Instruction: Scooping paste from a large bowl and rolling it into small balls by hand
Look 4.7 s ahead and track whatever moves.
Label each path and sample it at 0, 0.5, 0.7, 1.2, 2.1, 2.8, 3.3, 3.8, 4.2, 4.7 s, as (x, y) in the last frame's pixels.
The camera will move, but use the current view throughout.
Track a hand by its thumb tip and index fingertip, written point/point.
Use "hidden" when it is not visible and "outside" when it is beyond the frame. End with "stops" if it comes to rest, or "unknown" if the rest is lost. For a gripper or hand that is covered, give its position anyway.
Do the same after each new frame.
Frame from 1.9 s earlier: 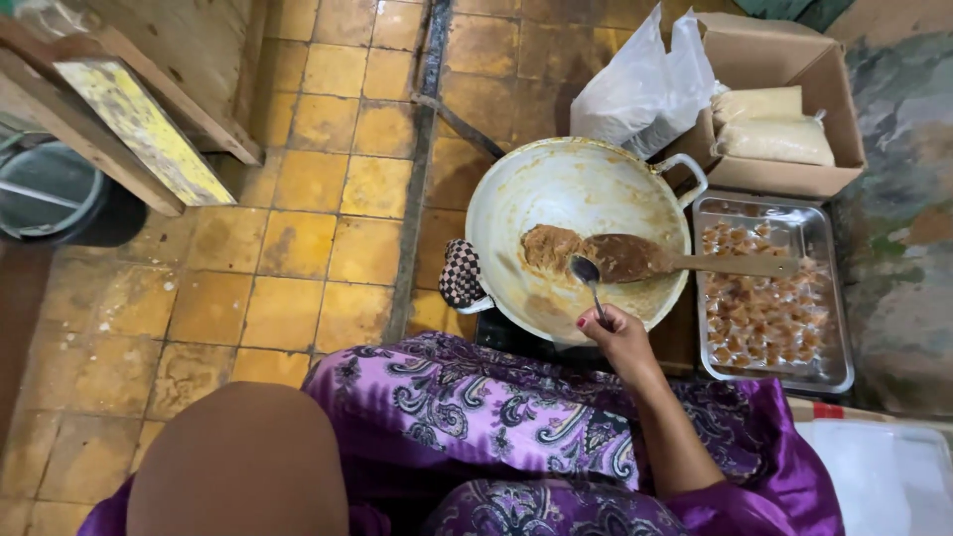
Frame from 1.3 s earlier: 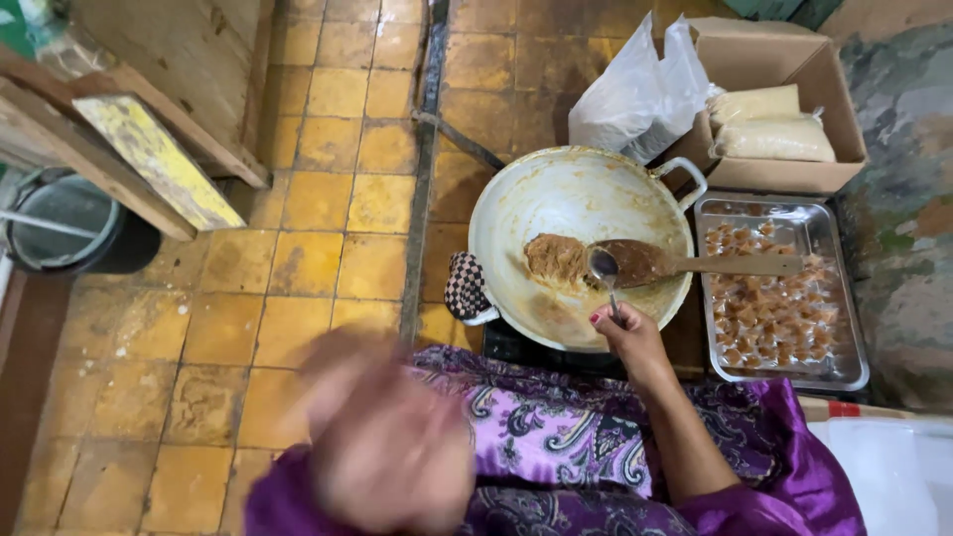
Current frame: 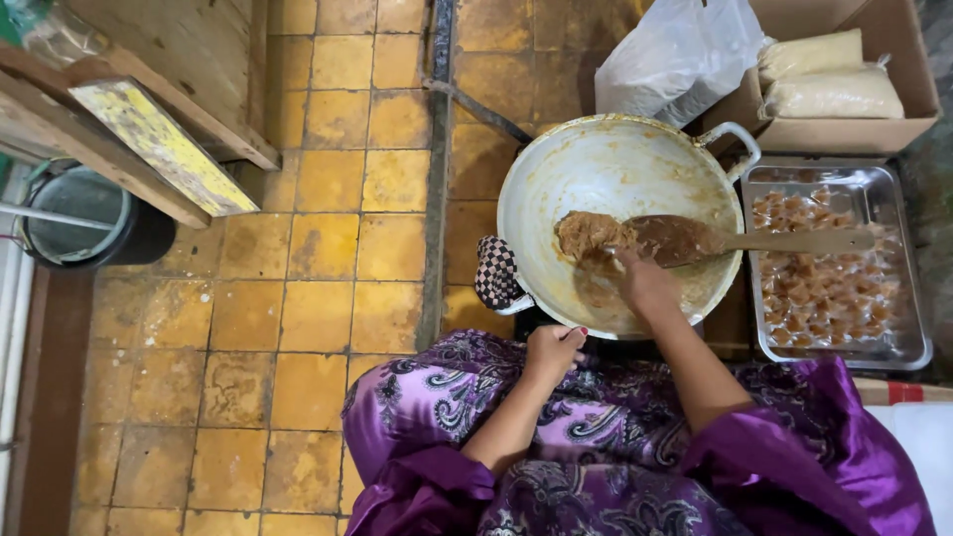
small metal spoon: (609, 253) (623, 269) (621, 267) (621, 263) (620, 264) (623, 269) (683, 315) (690, 340) (693, 342) (706, 330)
paste ball in clear plastic wrapper: hidden hidden hidden hidden hidden (590, 350) (631, 307) (660, 335) (656, 330) (629, 313)
left hand: (583, 336)/(584, 340) (581, 335)/(580, 335) (582, 336)/(581, 336) (581, 335)/(579, 335) (583, 335)/(578, 334) (580, 349)/(593, 337) (636, 330)/(623, 279) (660, 361)/(640, 298) (656, 354)/(638, 296) (627, 333)/(611, 284)
right hand: (621, 283)/(617, 256) (634, 281)/(626, 271) (622, 276)/(625, 280) (633, 282)/(634, 278) (634, 296)/(635, 294) (654, 294)/(634, 274) (710, 361)/(706, 316) (694, 371)/(703, 343) (694, 373)/(702, 348) (729, 357)/(727, 335)

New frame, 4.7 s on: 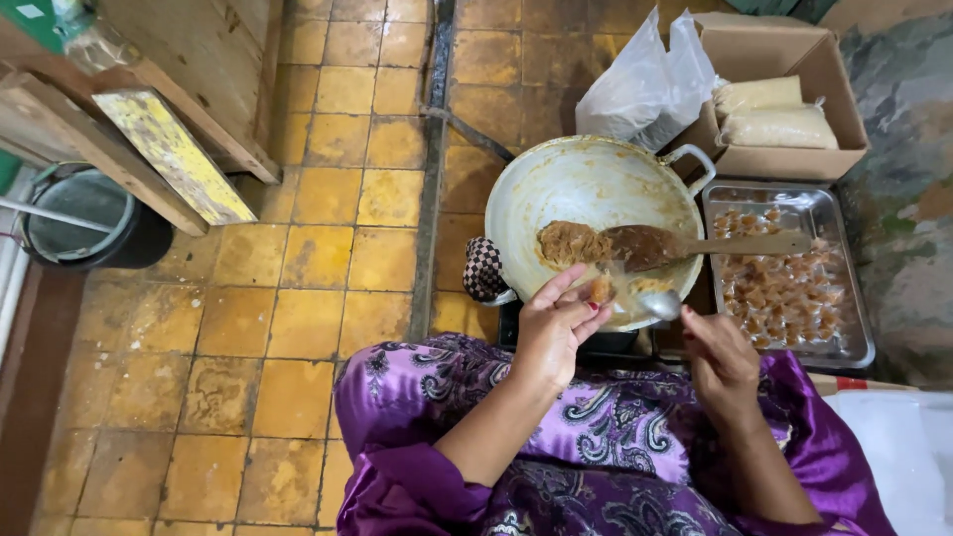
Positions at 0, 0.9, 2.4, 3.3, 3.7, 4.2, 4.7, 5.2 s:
small metal spoon: (666, 307) (613, 277) (678, 316) (678, 316) (678, 316) (678, 316) hidden hidden
paste ball in clear plastic wrapper: (599, 290) (571, 294) (654, 337) (695, 380) (703, 384) (677, 346) (660, 325) (658, 294)
left hand: (596, 306)/(583, 267) (561, 308)/(554, 275) (672, 352)/(666, 318) (691, 388)/(698, 358) (696, 396)/(702, 364) (670, 341)/(676, 308) (654, 314)/(657, 307) (648, 284)/(651, 269)
right hand: (688, 335)/(685, 313) (631, 283)/(626, 274) (682, 360)/(687, 354) (723, 393)/(688, 305) (747, 394)/(681, 296) (690, 343)/(685, 334) (680, 305)/(672, 313) (664, 315)/(671, 272)

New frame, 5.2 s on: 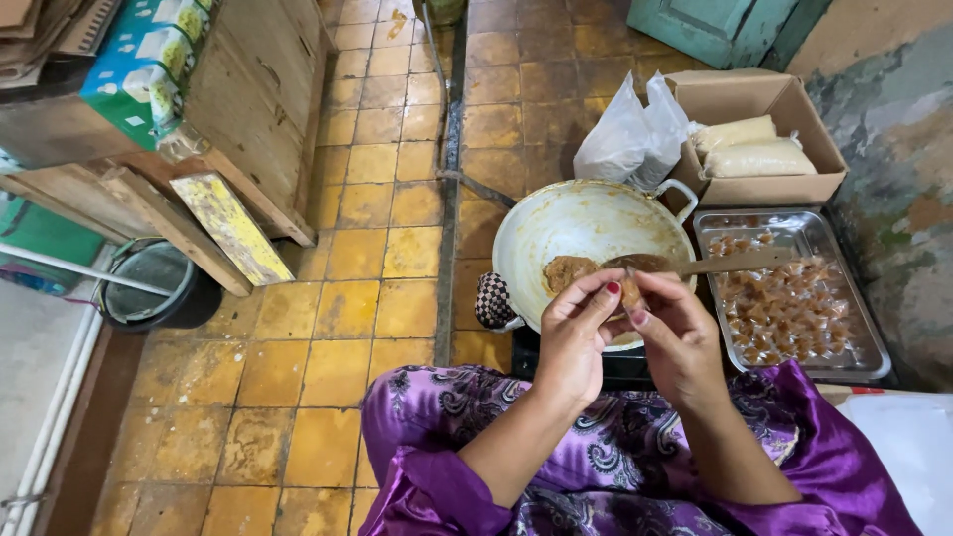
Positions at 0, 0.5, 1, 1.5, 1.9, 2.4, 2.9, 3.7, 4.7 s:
paste ball in clear plastic wrapper: (630, 295) (638, 301) (653, 314) (655, 316) (645, 317) (660, 318) (656, 318) (663, 324) hidden
left hand: (617, 285)/(621, 273) (626, 296)/(629, 281) (650, 321)/(652, 304) (649, 320)/(652, 307) (623, 311)/(632, 298) (655, 326)/(656, 311) (651, 322)/(653, 309) (657, 333)/(656, 322) (595, 328)/(591, 314)
right hand: (638, 313)/(641, 276) (645, 309)/(648, 287) (665, 326)/(664, 314) (666, 323)/(661, 316) (669, 311)/(659, 306) (668, 326)/(662, 321) (673, 325)/(664, 316) (667, 338)/(666, 331) (784, 301)/(793, 289)

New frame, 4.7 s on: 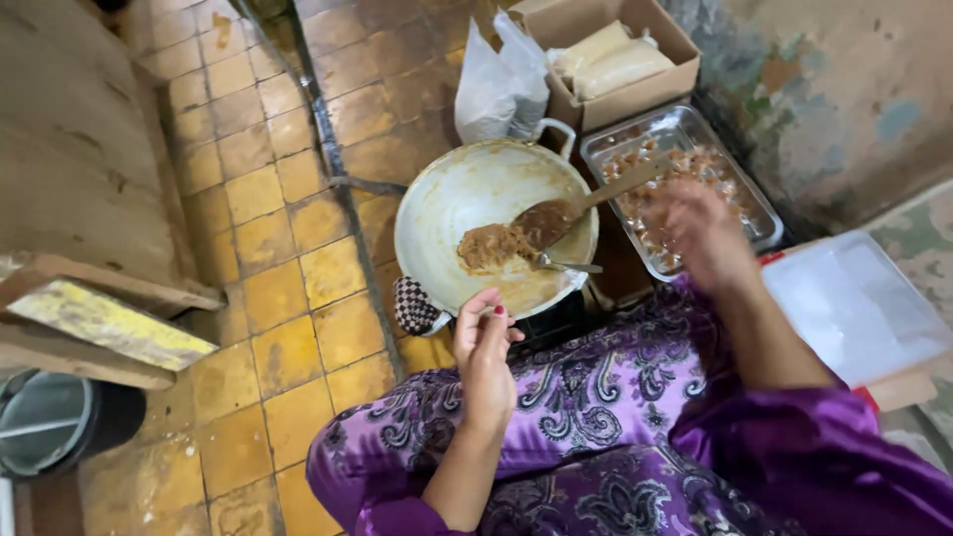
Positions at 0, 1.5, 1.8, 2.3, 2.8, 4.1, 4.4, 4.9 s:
small metal spoon: (563, 265) (563, 265) (563, 265) (543, 258) (483, 250) (487, 261) (490, 262) (493, 268)
paste ball in clear plastic wrapper: hidden (821, 309) (593, 315) (514, 334) (514, 341) stops
left hand: (501, 309)/(495, 293) (610, 325)/(615, 307) (588, 311)/(584, 302) (510, 344)/(497, 324) (510, 334)/(513, 335) stops
right hand: (670, 210)/(674, 196) (817, 291)/(825, 290) (596, 303)/(595, 299) (555, 262)/(560, 259) (507, 260)/(493, 253) (498, 266)/(490, 265) (500, 271)/(488, 261) (508, 271)/(497, 264)

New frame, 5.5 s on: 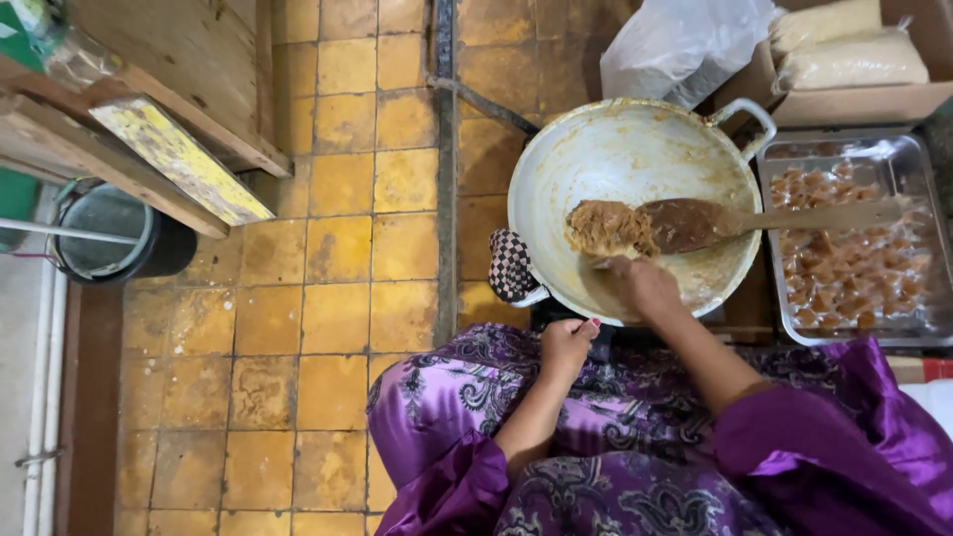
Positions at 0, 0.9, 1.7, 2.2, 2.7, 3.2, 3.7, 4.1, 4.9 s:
small metal spoon: (605, 264) (618, 249) (653, 259) (677, 299) (684, 331) (683, 335) (688, 301) (661, 265) (725, 319)
paste ball in clear plastic wrapper: (602, 339) (602, 336) (607, 340) (637, 311) (662, 328) (653, 339) (626, 306) (612, 297) (653, 346)
left hand: (594, 322)/(594, 329) (595, 324)/(595, 329) (599, 340)/(611, 325) (640, 333)/(621, 284) (658, 354)/(635, 298) (654, 357)/(640, 304) (625, 324)/(608, 280) (609, 319)/(581, 273) (627, 332)/(629, 318)
right hand: (622, 277)/(613, 270) (636, 265)/(625, 249) (686, 280)/(660, 258) (704, 339)/(701, 301) (700, 360)/(708, 333) (694, 359)/(702, 339) (710, 322)/(713, 301) (670, 269)/(673, 264) (686, 356)/(667, 336)

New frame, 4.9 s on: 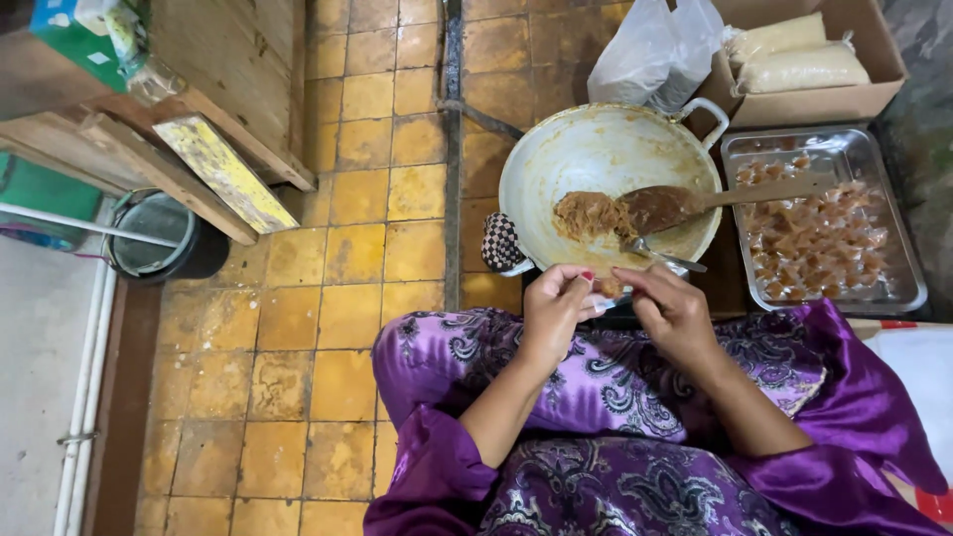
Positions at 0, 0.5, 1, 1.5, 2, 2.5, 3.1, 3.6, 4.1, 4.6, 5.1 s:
paste ball in clear plastic wrapper: (608, 287) (626, 285) (650, 277) (679, 306) (672, 313) (663, 288) (675, 272) (666, 258) (679, 264) (699, 284) (691, 289)
left hand: (586, 278)/(590, 269) (622, 299)/(624, 269) (650, 278)/(648, 253) (673, 307)/(681, 279) (691, 325)/(687, 291) (641, 278)/(649, 249) (663, 254)/(667, 251) (652, 246)/(658, 229) (667, 265)/(668, 244) (690, 294)/(690, 276) (681, 282)/(687, 264)
right hand: (634, 293)/(615, 273) (657, 300)/(634, 247) (679, 294)/(684, 287) (713, 315)/(655, 242) (699, 310)/(637, 234) (687, 279)/(678, 277) (695, 248)/(687, 257) (678, 266)/(679, 237) (697, 274)/(700, 256) (710, 298)/(706, 280) (721, 294)/(706, 267)

